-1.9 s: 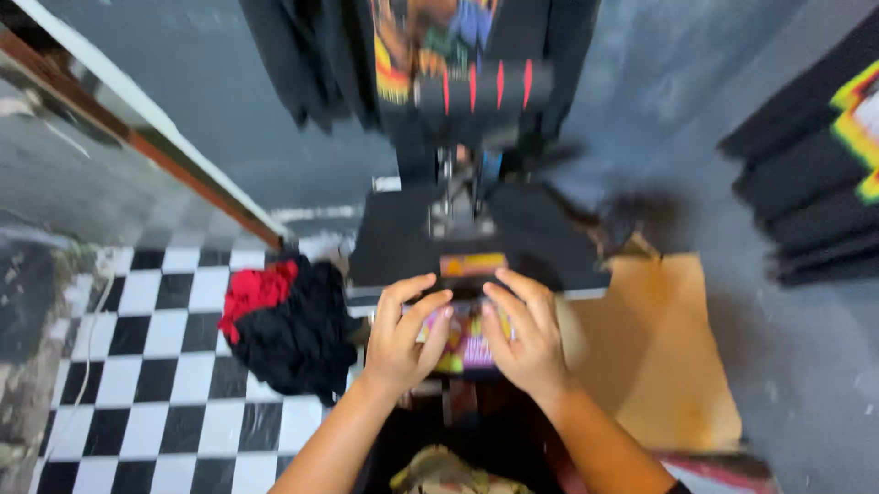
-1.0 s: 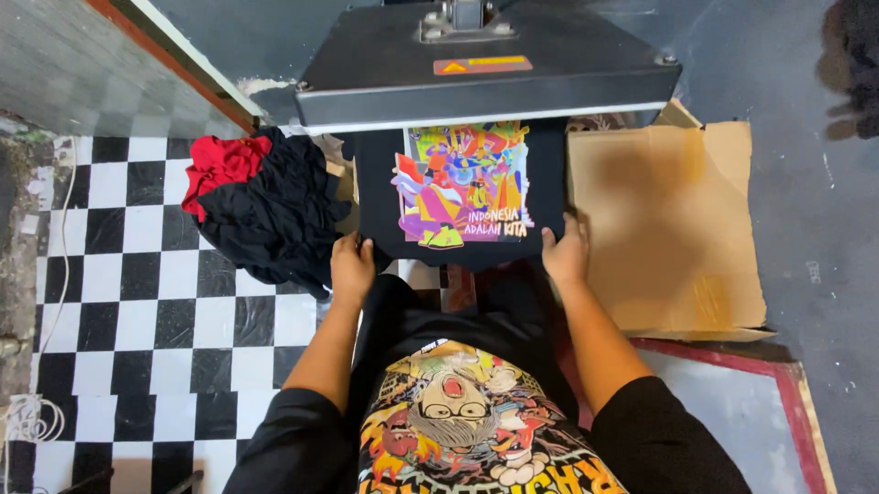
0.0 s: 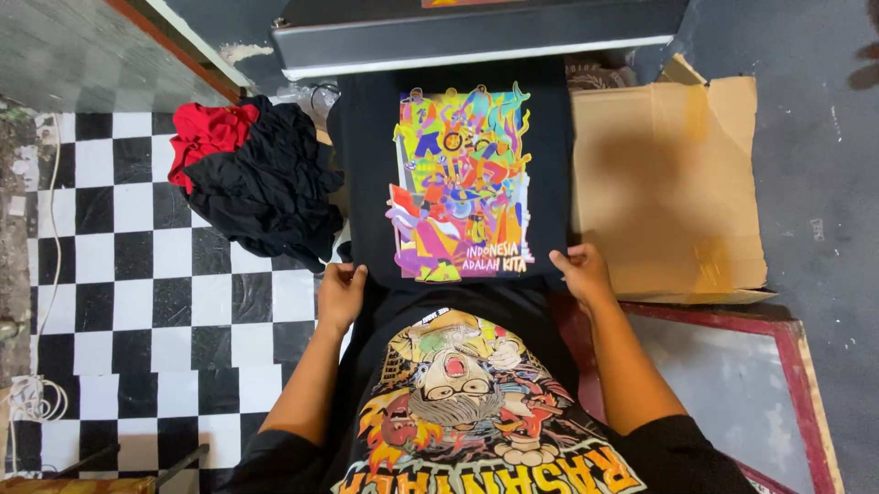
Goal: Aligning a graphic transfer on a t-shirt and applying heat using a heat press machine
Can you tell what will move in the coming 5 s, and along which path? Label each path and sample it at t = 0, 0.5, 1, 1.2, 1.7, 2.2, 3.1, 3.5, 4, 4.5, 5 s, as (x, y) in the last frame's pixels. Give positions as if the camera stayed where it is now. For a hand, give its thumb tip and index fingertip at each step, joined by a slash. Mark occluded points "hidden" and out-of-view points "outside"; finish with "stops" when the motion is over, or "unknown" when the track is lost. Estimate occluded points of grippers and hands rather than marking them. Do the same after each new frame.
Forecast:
black t-shirt with colorful graphic: (460, 185) (465, 186) (459, 192) (463, 195) (463, 190) (463, 190) (463, 190) (463, 190) (460, 196) (461, 164) (460, 132)
heat press upper plate with lever handle: (478, 16) (478, 16) (478, 16) (478, 16) (478, 16) (478, 16) (478, 16) (478, 16) (450, 193) outside outside
left hand: (364, 267)/(354, 269) (448, 237)/(443, 205) (379, 256)/(353, 226) (373, 272)/(362, 269) (411, 252)/(403, 220) (411, 255)/(401, 222) (399, 218)/(384, 191) (396, 254)/(392, 222) (366, 283)/(360, 283) (364, 246)/(358, 248) (365, 205)/(355, 209)
right hand: (552, 251)/(568, 251) (456, 235)/(458, 202) (546, 242)/(560, 238) (545, 263)/(562, 255) (481, 221)/(486, 185) (492, 161)/(510, 128) (529, 220)/(548, 191) (506, 236)/(518, 205) (549, 272)/(561, 264) (555, 238)/(565, 232) (557, 187)/(570, 183)

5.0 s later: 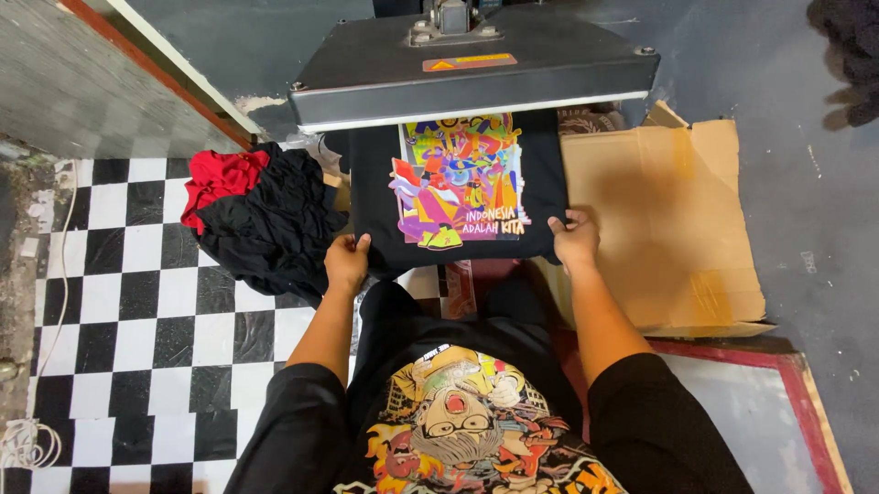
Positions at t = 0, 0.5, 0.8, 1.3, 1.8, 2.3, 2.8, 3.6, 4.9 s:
heat press upper plate with lever handle: (464, 48) (464, 48) (464, 48) (464, 48) (464, 48) (464, 48) (464, 48) (481, 53) (459, 165)
left hand: (367, 237)/(357, 241) (370, 249)/(354, 227) (412, 270)/(413, 235) (418, 270)/(411, 234) (453, 254)/(445, 230) (464, 203)/(453, 174) (497, 50)/outside outside (456, 227)/(457, 231)
right hand: (552, 218)/(565, 214) (551, 237)/(560, 209) (496, 254)/(501, 221) (489, 254)/(498, 229) (474, 250)/(478, 230) (472, 193)/(471, 170) (508, 30)/outside outside (484, 230)/(479, 226)

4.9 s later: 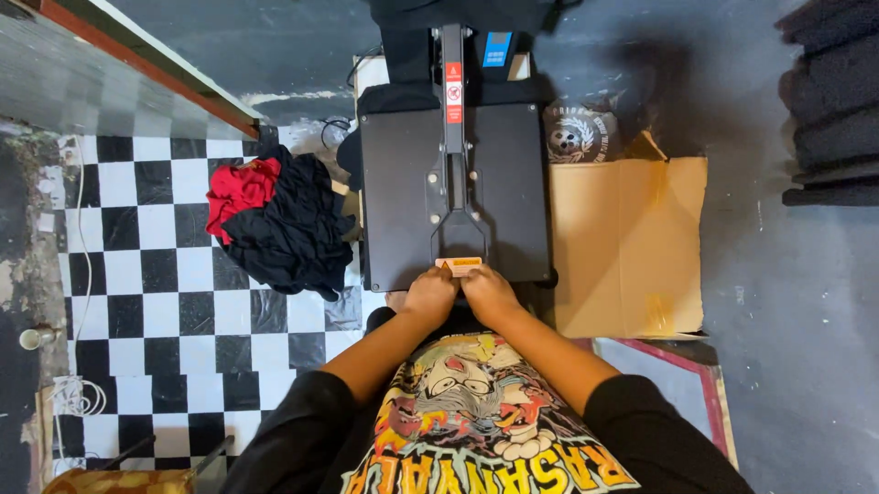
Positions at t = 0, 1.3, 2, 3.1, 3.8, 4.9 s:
heat press upper plate with lever handle: (455, 195) (453, 195) (452, 196) (454, 148) (467, 164) (460, 220)
left hand: (449, 285)/(450, 287) (442, 286)/(447, 283) (441, 287)/(448, 282) (463, 230)/(453, 187) (463, 69)/outside (437, 323)/(435, 297)
right hand: (471, 287)/(467, 284) (465, 282)/(461, 279) (464, 285)/(460, 278) (480, 231)/(482, 189) (489, 82)/outside (450, 313)/(459, 288)

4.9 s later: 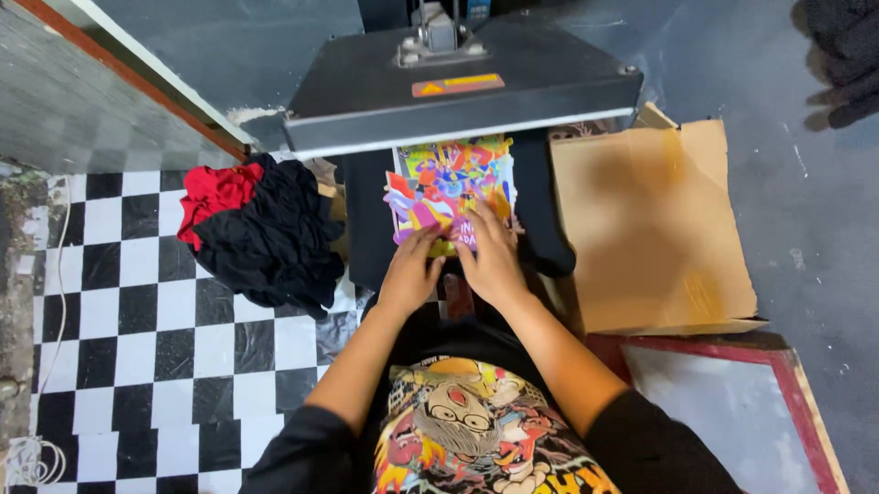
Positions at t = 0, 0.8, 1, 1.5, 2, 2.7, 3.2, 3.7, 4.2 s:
black t-shirt with colorful graphic: (450, 185) (453, 180) (453, 182) (452, 205) (454, 231) stops
left hand: (443, 258)/(439, 231) (372, 250)/(360, 249) (369, 247)/(357, 249) (363, 286)/(354, 288) (396, 285)/(380, 265) (427, 292)/(414, 260) (428, 280)/(420, 247) (441, 272)/(432, 242) (371, 310)/(358, 284)
right hand: (457, 243)/(464, 211) (545, 224)/(554, 223) (548, 224)/(559, 222) (550, 261)/(559, 258) (494, 271)/(504, 254) (469, 257)/(475, 224) (474, 252)/(481, 223) (463, 291)/(468, 257) (538, 290)/(555, 279)

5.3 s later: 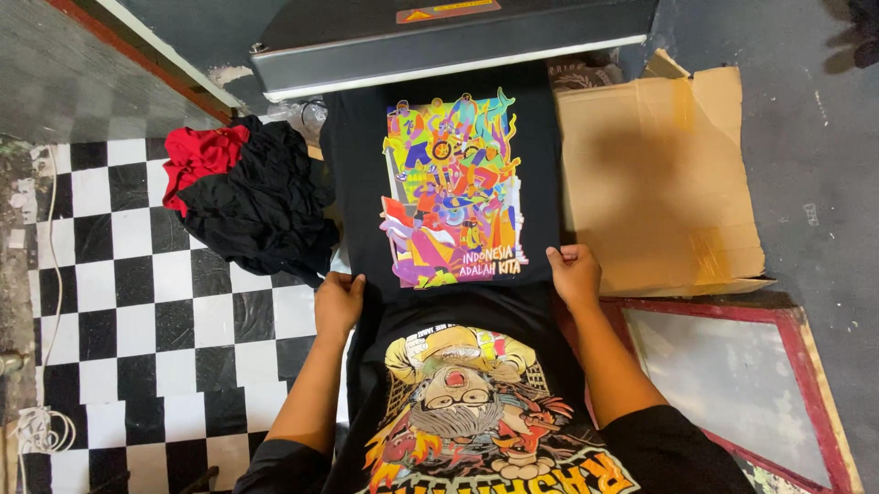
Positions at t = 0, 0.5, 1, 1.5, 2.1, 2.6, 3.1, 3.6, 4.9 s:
black t-shirt with colorful graphic: (450, 189) (451, 191) (451, 188) (449, 178) (444, 136) stops
heat press upper plate with lever handle: (450, 25) (450, 25) (450, 25) (450, 25) (450, 25) (450, 25) (450, 25) (450, 25) outside
left hand: (363, 278)/(350, 284) (361, 280)/(352, 286) (370, 291)/(350, 271) (370, 280)/(349, 264) (368, 226)/(346, 207) (396, 233)/(387, 199) (432, 228)/(424, 197) (445, 188)/(431, 164) unknown
right hand: (551, 251)/(562, 254) (552, 252)/(563, 255) (544, 268)/(560, 243) (542, 259)/(557, 239) (536, 202)/(554, 180) (509, 221)/(515, 188) (470, 220)/(480, 192) (465, 186)/(463, 158) unknown

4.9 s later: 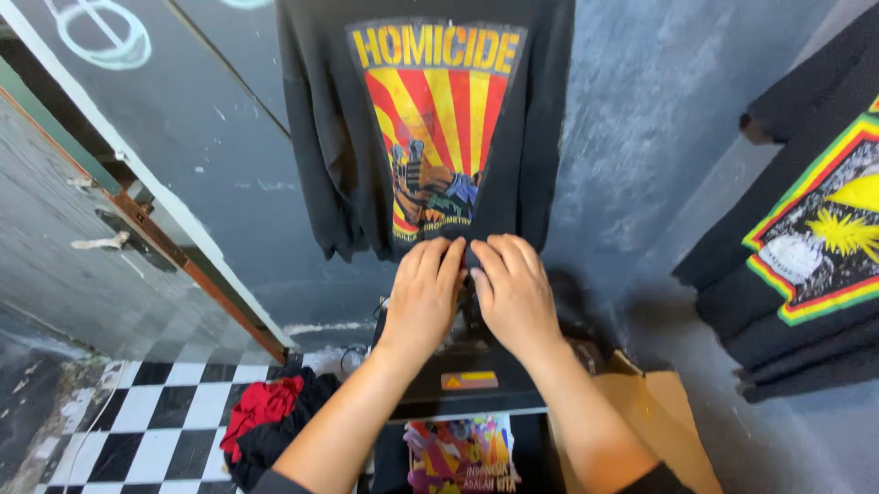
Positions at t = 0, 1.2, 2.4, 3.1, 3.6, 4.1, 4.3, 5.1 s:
heat press upper plate with lever handle: (467, 357) (458, 399) (457, 401) (456, 399) (456, 398) (456, 396) (459, 393) (467, 359)
left hand: (463, 269)/(462, 236) (453, 485)/(453, 481) (449, 479)/(451, 483) (450, 479)/(453, 481) (449, 480)/(452, 478) (451, 482)/(452, 475) (457, 493)/(453, 476) (458, 291)/(455, 266)
right hand: (473, 269)/(475, 241) (468, 479)/(466, 476) (470, 486)/(467, 480) (468, 484)/(466, 477) (469, 480)/(467, 478) (468, 481)/(465, 474) outside/(471, 476) (479, 296)/(491, 264)

